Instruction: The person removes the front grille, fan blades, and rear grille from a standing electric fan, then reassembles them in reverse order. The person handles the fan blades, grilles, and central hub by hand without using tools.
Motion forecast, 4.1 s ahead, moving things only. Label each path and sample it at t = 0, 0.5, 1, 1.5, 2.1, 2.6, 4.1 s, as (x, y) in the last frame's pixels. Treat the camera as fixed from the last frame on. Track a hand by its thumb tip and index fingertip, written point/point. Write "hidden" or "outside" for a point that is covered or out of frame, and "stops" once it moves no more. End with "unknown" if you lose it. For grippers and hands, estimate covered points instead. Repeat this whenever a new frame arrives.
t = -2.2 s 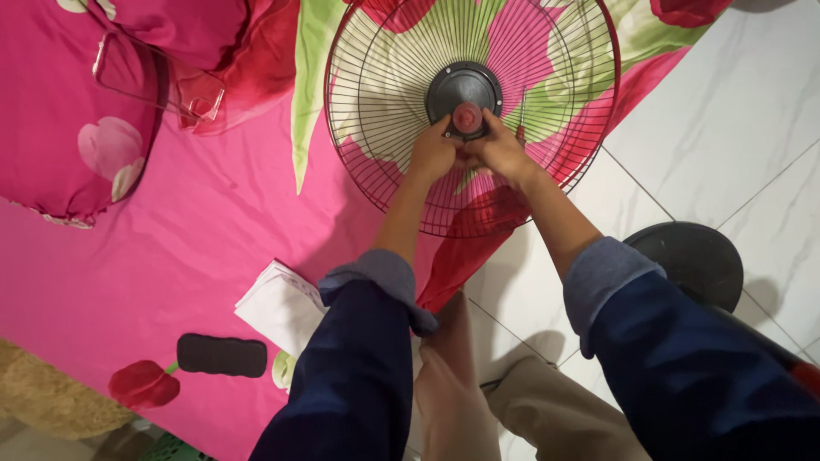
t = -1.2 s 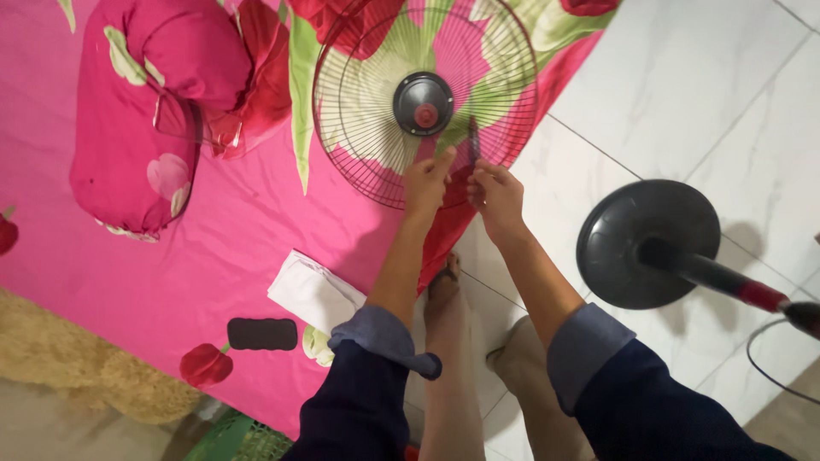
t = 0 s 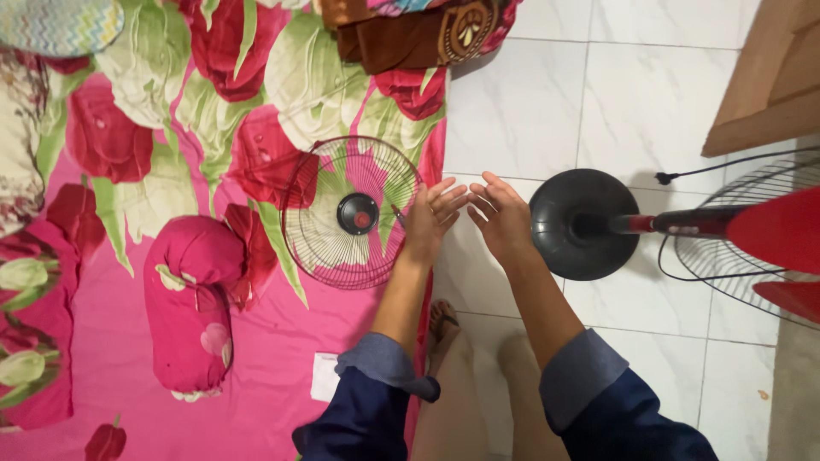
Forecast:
red three-blade fan propeller: (788, 243) (788, 243) (788, 243) (788, 243) (796, 214) (788, 216) (759, 217)
left hand: (421, 184)/(453, 180) (496, 188)/(523, 187) (569, 220)/(583, 221) (670, 258)/(644, 223) (696, 226)/(681, 209) (697, 217)/(697, 213) (678, 227)/(680, 208)
right hand: (492, 189)/(484, 173) (551, 204)/(541, 187) (607, 225)/(605, 206) (763, 256)/(808, 248) (738, 233)/outside (721, 226)/outside (708, 222)/(768, 222)

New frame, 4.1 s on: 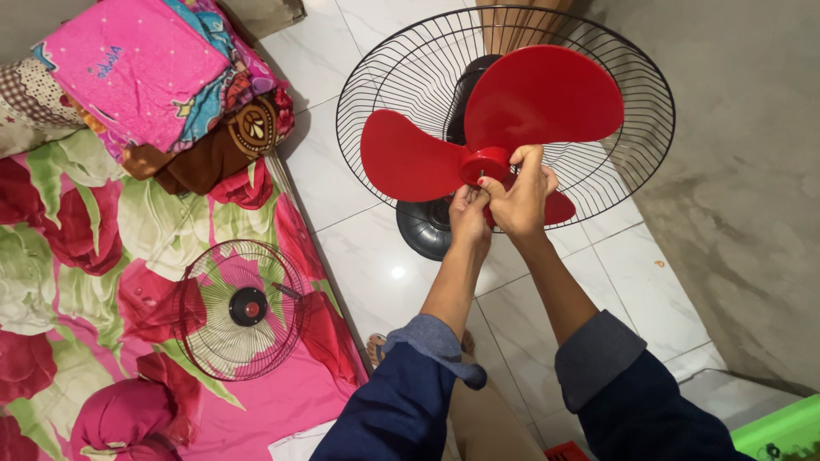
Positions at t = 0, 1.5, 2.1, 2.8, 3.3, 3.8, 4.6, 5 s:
left hand: (486, 188)/(482, 172) (477, 174)/(480, 174) (485, 182)/(476, 168) (483, 173)/(477, 167) (488, 171)/(481, 162) (487, 176)/(482, 164) (488, 177)/(482, 164) (478, 189)/(470, 173)
right hand: (483, 179)/(514, 158) (482, 178)/(513, 154) (487, 179)/(514, 155) (488, 171)/(518, 158) (490, 172)/(519, 166) stops

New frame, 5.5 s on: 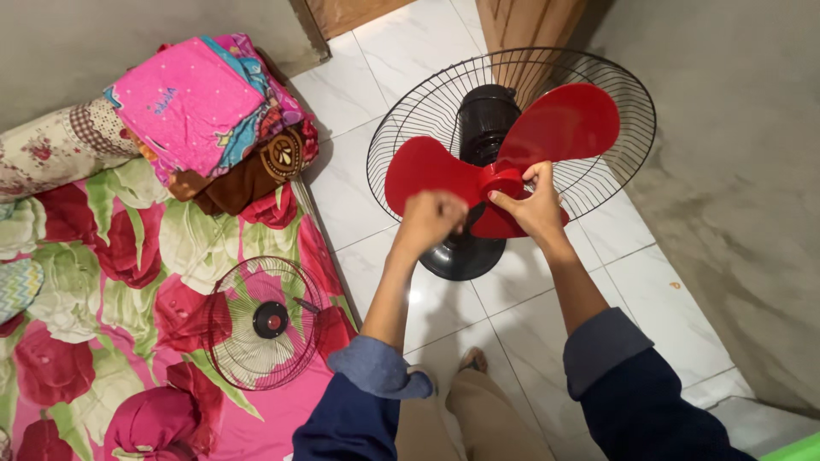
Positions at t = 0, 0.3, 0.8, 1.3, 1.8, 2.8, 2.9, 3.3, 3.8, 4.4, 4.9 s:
left hand: (453, 206)/(462, 211) (452, 114)/(442, 56) (399, 128)/(425, 85) (408, 124)/(407, 94) (408, 129)/(402, 92) (402, 125)/(404, 98) (401, 120)/(404, 98) stops
right hand: (491, 194)/(527, 175) (489, 193)/(525, 178) (483, 193)/(525, 173) (478, 206)/(528, 165) (479, 192)/(534, 160) (495, 181)/(542, 182) (500, 172)/(539, 180) (517, 173)/(498, 188) (529, 174)/(490, 188) (500, 215)/(515, 193) (497, 190)/(481, 161)

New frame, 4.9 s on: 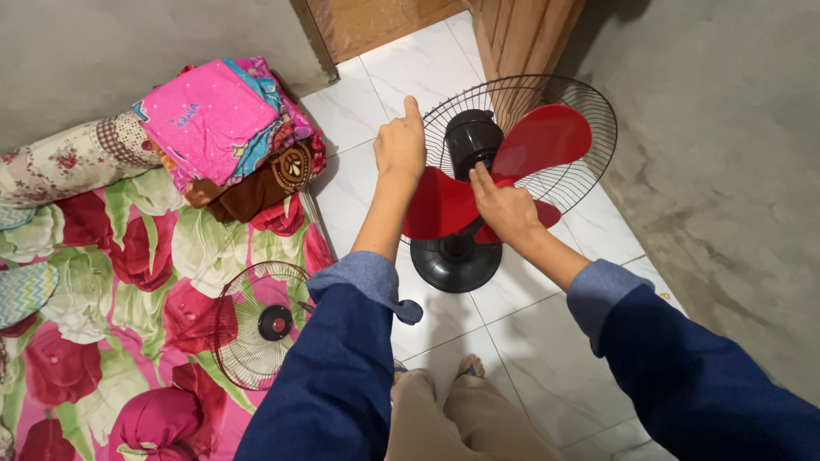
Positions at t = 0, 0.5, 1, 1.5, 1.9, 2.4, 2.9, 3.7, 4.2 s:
right hand: (492, 196)/(478, 169) (495, 194)/(489, 176) (495, 195)/(490, 181) (495, 195)/(490, 185) (498, 202)/(492, 181) (500, 209)/(505, 194) (500, 211)/(504, 200) (494, 213)/(503, 190) (493, 219)/(503, 197)

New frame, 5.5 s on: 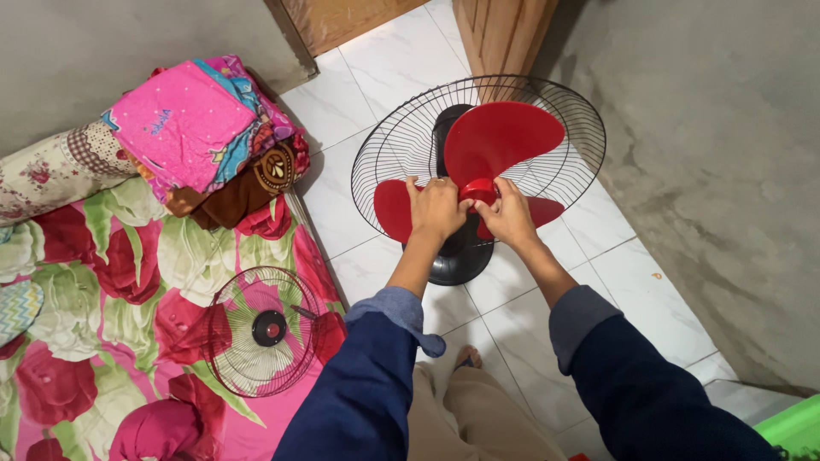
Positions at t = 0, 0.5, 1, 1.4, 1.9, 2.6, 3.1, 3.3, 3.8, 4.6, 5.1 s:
left hand: (470, 202)/(452, 195) (469, 203)/(451, 193) (471, 205)/(455, 188) (473, 206)/(453, 195) (474, 204)/(457, 188) (453, 222)/(447, 201) (439, 234)/(443, 207) (442, 233)/(442, 208) (450, 233)/(448, 202) (454, 231)/(450, 198) (466, 222)/(454, 195)
right hand: (478, 203)/(494, 179) (478, 203)/(490, 183) (479, 204)/(493, 182) (485, 202)/(495, 177) (482, 203)/(491, 181) (480, 208)/(487, 186) stops

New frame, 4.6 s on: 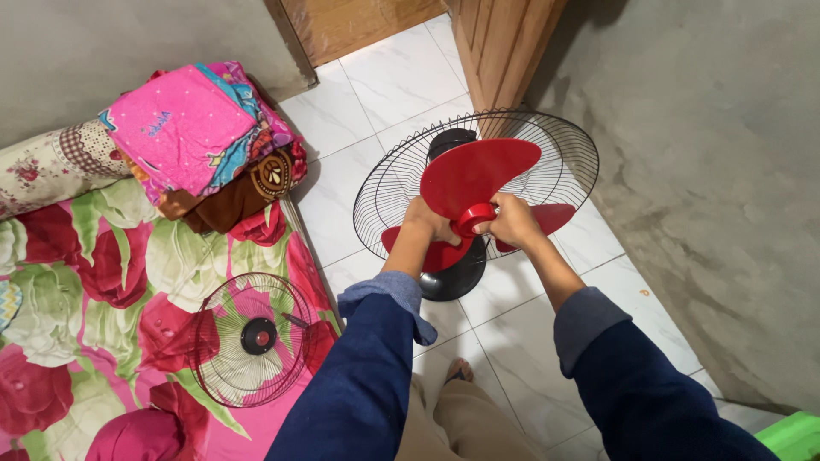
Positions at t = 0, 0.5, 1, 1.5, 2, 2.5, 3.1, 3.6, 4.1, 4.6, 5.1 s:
left hand: (455, 246)/(451, 213) (467, 238)/(455, 210) (471, 235)/(460, 208) (473, 231)/(455, 207) (470, 230)/(456, 215) (470, 232)/(457, 210) (467, 234)/(454, 213) (473, 231)/(457, 214) (462, 233)/(451, 211) stops
right hand: (477, 231)/(483, 207) (477, 225)/(486, 207) (476, 227)/(486, 202) (514, 196)/(512, 179) (477, 129)/(486, 77) (468, 114)/(467, 108) stops

